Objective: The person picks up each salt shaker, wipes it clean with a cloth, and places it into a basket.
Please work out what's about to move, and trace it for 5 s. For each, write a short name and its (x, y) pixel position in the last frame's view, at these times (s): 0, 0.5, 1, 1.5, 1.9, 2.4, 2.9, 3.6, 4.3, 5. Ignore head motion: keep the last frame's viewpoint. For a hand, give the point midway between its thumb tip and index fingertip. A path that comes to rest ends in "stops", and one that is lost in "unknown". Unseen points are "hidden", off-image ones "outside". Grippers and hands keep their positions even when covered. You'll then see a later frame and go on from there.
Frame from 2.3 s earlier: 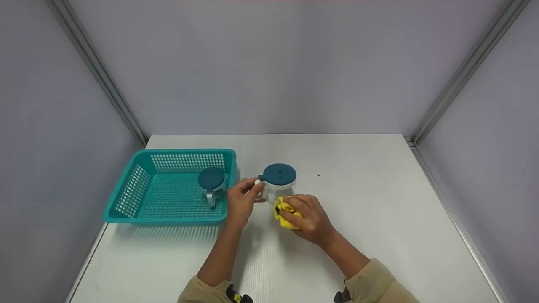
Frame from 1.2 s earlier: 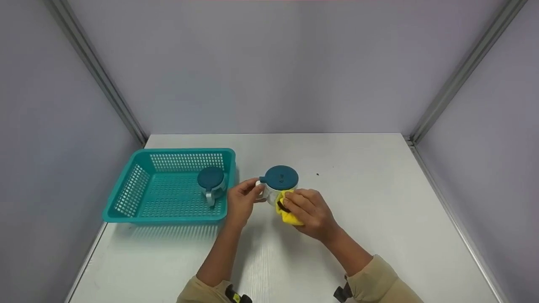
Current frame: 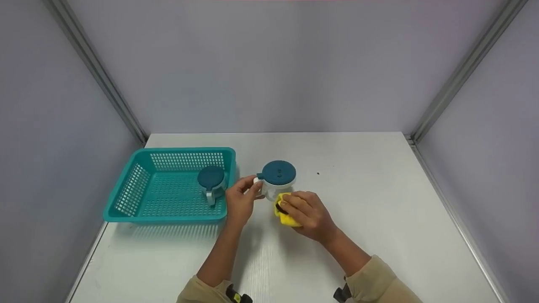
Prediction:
right hand: (279, 208) (277, 205) (275, 214) (276, 219) (276, 218) (278, 212) (276, 218) (274, 217) (278, 213) (288, 208)

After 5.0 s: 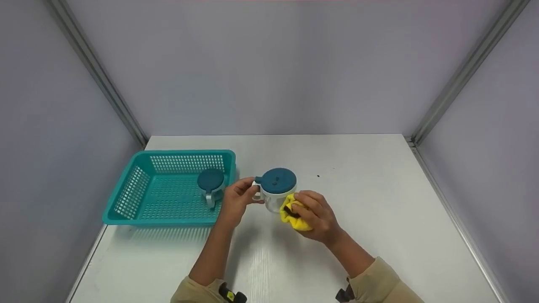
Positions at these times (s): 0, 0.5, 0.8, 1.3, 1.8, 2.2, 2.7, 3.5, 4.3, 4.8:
yellow cleaning cloth: (293, 214) (290, 223) (289, 223) (286, 219) (282, 219) (286, 219) (293, 216) (289, 217) (286, 219) (296, 214)
right hand: (288, 211) (284, 221) (283, 220) (277, 218) (272, 220) (279, 219) (290, 213) (282, 213) (280, 216) (295, 206)

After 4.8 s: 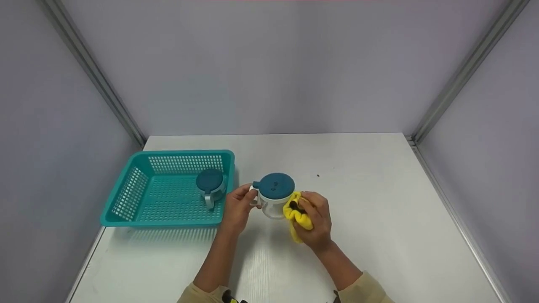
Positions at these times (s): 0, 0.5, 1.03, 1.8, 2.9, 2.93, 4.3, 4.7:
clear salt shaker with teal lid and white handle: (275, 194) (277, 192) (280, 193) (279, 193) (281, 194) (280, 193) (283, 197) (285, 201)
yellow cleaning cloth: (296, 215) (302, 208) (306, 207) (303, 210) (306, 206) (306, 206) (308, 211) (310, 210)
left hand: (257, 188) (257, 189) (261, 192) (260, 192) (262, 192) (262, 192) (263, 194) (265, 196)
right hand: (295, 207) (300, 195) (302, 190) (298, 196) (299, 190) stops

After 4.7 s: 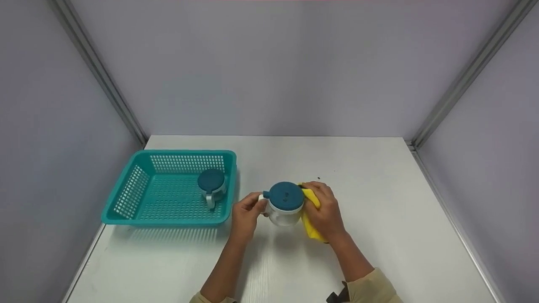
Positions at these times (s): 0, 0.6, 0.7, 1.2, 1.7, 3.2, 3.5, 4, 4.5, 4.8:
clear salt shaker with teal lid and white handle: (286, 203) (289, 206) (288, 207) (289, 208) (291, 211) (288, 215) (289, 216) (287, 214) (285, 206) (283, 201)
yellow cleaning cloth: (311, 212) (312, 213) (312, 214) (313, 206) (312, 199) (308, 207) (308, 207) (310, 211) (312, 207) (308, 206)
right hand: (303, 192) (304, 190) (304, 190) (307, 184) (299, 184) (290, 190) (290, 191) (294, 192) (305, 186) (307, 190)

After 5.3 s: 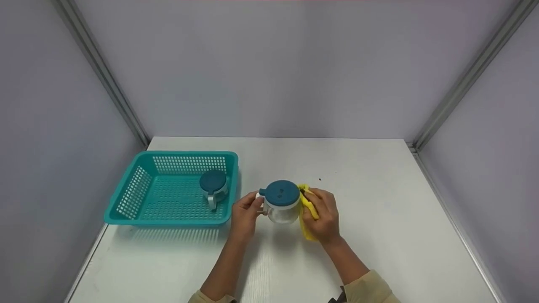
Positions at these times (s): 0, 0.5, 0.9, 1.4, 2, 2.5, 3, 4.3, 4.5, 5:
clear salt shaker with teal lid and white handle: (281, 200) (280, 198) (277, 197) (278, 193) (277, 192) (276, 192) (275, 191) (278, 199) stops
yellow cleaning cloth: (308, 211) (307, 214) (305, 217) (303, 219) (298, 217) (292, 218) (292, 219) (295, 204) (301, 203) (311, 199)
right hand: (305, 200) (300, 206) (299, 211) (297, 213) (291, 212) (284, 215) (286, 215) (282, 190) (289, 187) (299, 180)

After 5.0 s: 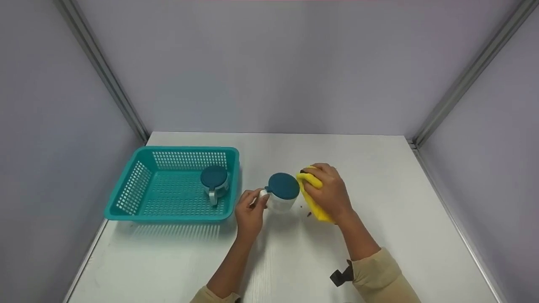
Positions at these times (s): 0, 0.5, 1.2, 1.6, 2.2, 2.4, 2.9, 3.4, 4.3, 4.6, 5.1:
yellow cleaning cloth: (312, 194) (307, 195) (296, 192) (298, 189) (310, 193) (307, 193) (293, 189) (294, 191) (307, 192) (305, 194) (297, 192)
left hand: (265, 193) (270, 191) (277, 194) (278, 196) (271, 193) (271, 193) (270, 191) (272, 193) (269, 191) stops
right hand: (301, 176) (291, 180) (281, 181) (283, 173) (301, 170) (302, 174) (286, 188) (283, 186) (307, 169) (308, 175) (290, 190)

